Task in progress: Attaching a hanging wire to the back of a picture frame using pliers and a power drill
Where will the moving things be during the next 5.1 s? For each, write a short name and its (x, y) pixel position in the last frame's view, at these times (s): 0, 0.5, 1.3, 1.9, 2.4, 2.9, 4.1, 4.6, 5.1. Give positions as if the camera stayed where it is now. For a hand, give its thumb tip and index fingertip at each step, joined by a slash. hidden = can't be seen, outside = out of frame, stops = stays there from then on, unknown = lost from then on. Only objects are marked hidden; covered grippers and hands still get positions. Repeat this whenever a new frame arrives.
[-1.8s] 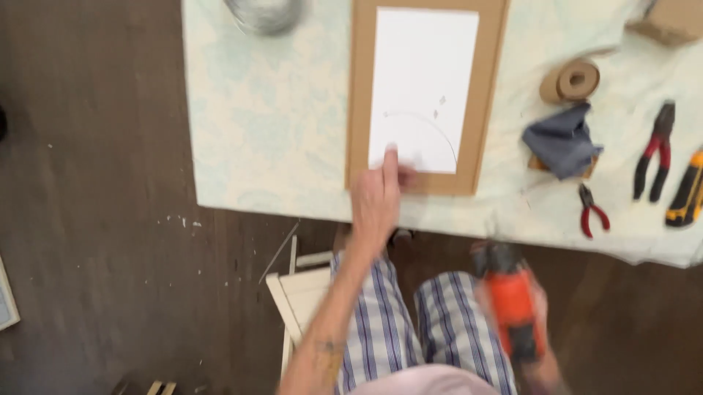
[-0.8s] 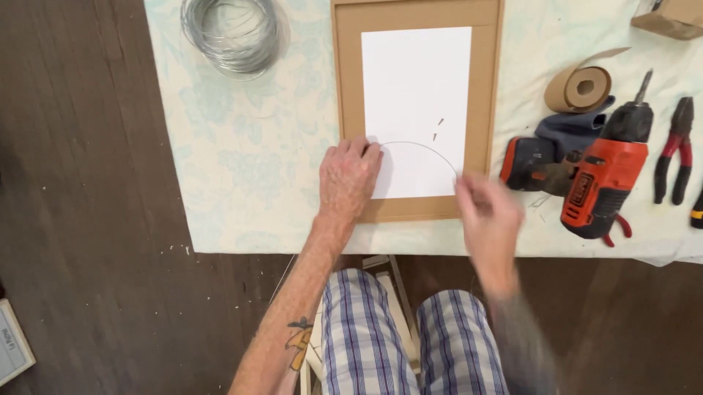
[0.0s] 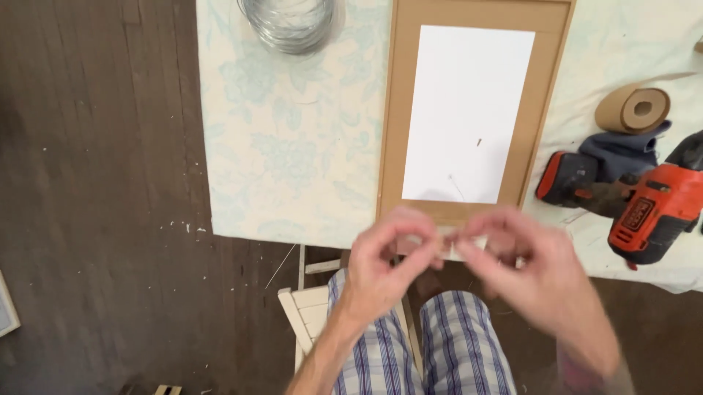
short curved piece of wire: (460, 197) hidden hidden hidden hidden hidden (489, 231) stops
small dark screw: (453, 240) (413, 226) (448, 260) hidden hidden hidden hidden hidden hidden
left hand: (444, 245)/(442, 235) (410, 225)/(409, 214) (425, 261)/(429, 251) (404, 243)/(402, 243) (417, 234)/(417, 235) (408, 229)/(411, 231) (421, 253)/(426, 247) (362, 229)/(364, 225) (347, 252)/(345, 236)
right hand: (460, 246)/(462, 226) (414, 230)/(415, 224) (454, 253)/(456, 249) (487, 298)/(487, 297) (486, 280)/(485, 277) (478, 296)/(481, 294) (427, 291)/(428, 288) (412, 298)/(410, 296) (396, 280)/(395, 279)

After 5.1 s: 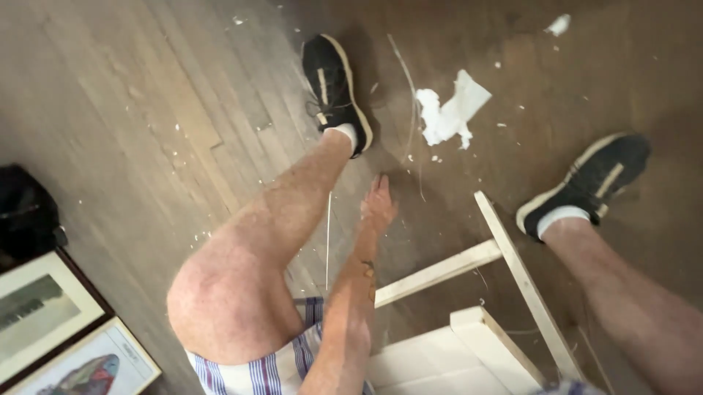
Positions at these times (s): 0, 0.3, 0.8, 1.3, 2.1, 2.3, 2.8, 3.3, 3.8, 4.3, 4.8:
short curved piece of wire: outside outside outside outside (612, 137) (547, 138) hidden hidden hidden hidden hidden
left hand: (396, 203)/(385, 176) (400, 198)/(400, 166) (420, 156)/(418, 139) (435, 135)/(430, 132) unknown
right hand: (520, 224)/(519, 225) (538, 201)/(539, 205) (689, 137)/(698, 141) (679, 30)/(684, 37) outside unknown

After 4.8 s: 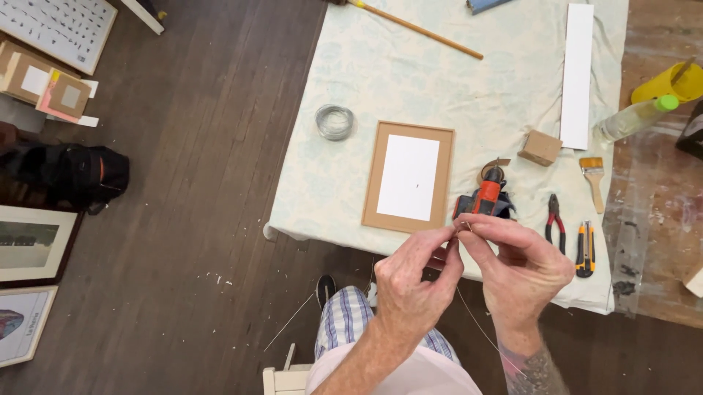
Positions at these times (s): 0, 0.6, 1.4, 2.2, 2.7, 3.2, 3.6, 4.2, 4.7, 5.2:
orange and black cordless drill: (487, 196) (487, 196) (487, 196) (487, 196) (487, 196) (487, 196) (484, 207) (387, 232) (383, 227) (379, 216)
short curved piece of wire: (468, 311) (509, 343) (377, 154) (389, 177) (381, 168) (391, 176) (370, 164) (360, 164) (363, 165) (370, 164)
small dark screw: (464, 225) (480, 253) (357, 158) (361, 203) (361, 200) (367, 203) (363, 202) stops
left hand: (454, 239)/(454, 229) (474, 262)/(476, 245) (372, 181)/(365, 171) (367, 212)/(365, 203) (366, 211)/(366, 203) (367, 211)/(369, 206) (363, 208)/(364, 206) stops
right hand: (457, 233)/(475, 228) (471, 257)/(489, 254) (360, 170)/(366, 161) (366, 208)/(364, 203) (369, 207)/(363, 202) (376, 210)/(376, 202) (468, 202)/(478, 193) (375, 240)/(383, 236) (370, 236)/(384, 238) (369, 224)/(380, 225)

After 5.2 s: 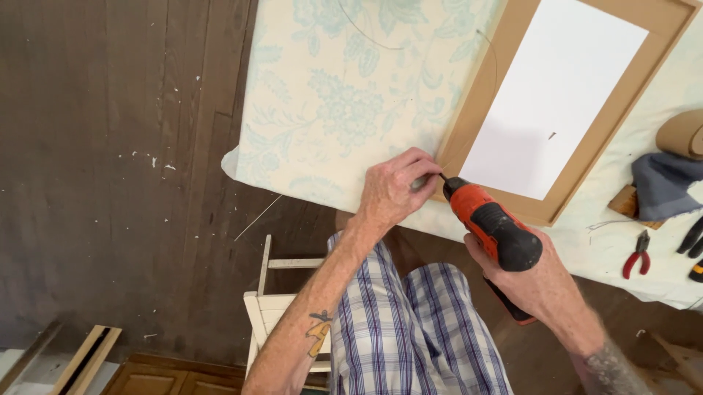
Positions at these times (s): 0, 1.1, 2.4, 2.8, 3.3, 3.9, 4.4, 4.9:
orange and black cordless drill: (491, 227) (502, 220) (496, 216) (591, 270) (700, 233) outside stops
short curved piece of wire: (493, 93) (488, 93) (495, 102) (491, 104) (485, 106) (519, 131) (540, 151) (538, 198)
left hand: (434, 176)/(437, 171) (435, 173)/(437, 159) (432, 173)/(437, 160) (442, 177)/(441, 159) (511, 60)/(487, 29) (566, 131)/(584, 97) (598, 145)/(601, 125) (594, 198)/(597, 178)
right hand: (469, 243)/(497, 256) (480, 238)/(475, 220) (482, 240)/(478, 208) (551, 275)/(557, 236) (629, 216)/(673, 198) (621, 231)/(636, 223) (568, 141)/(577, 129) (557, 141)/(564, 124)

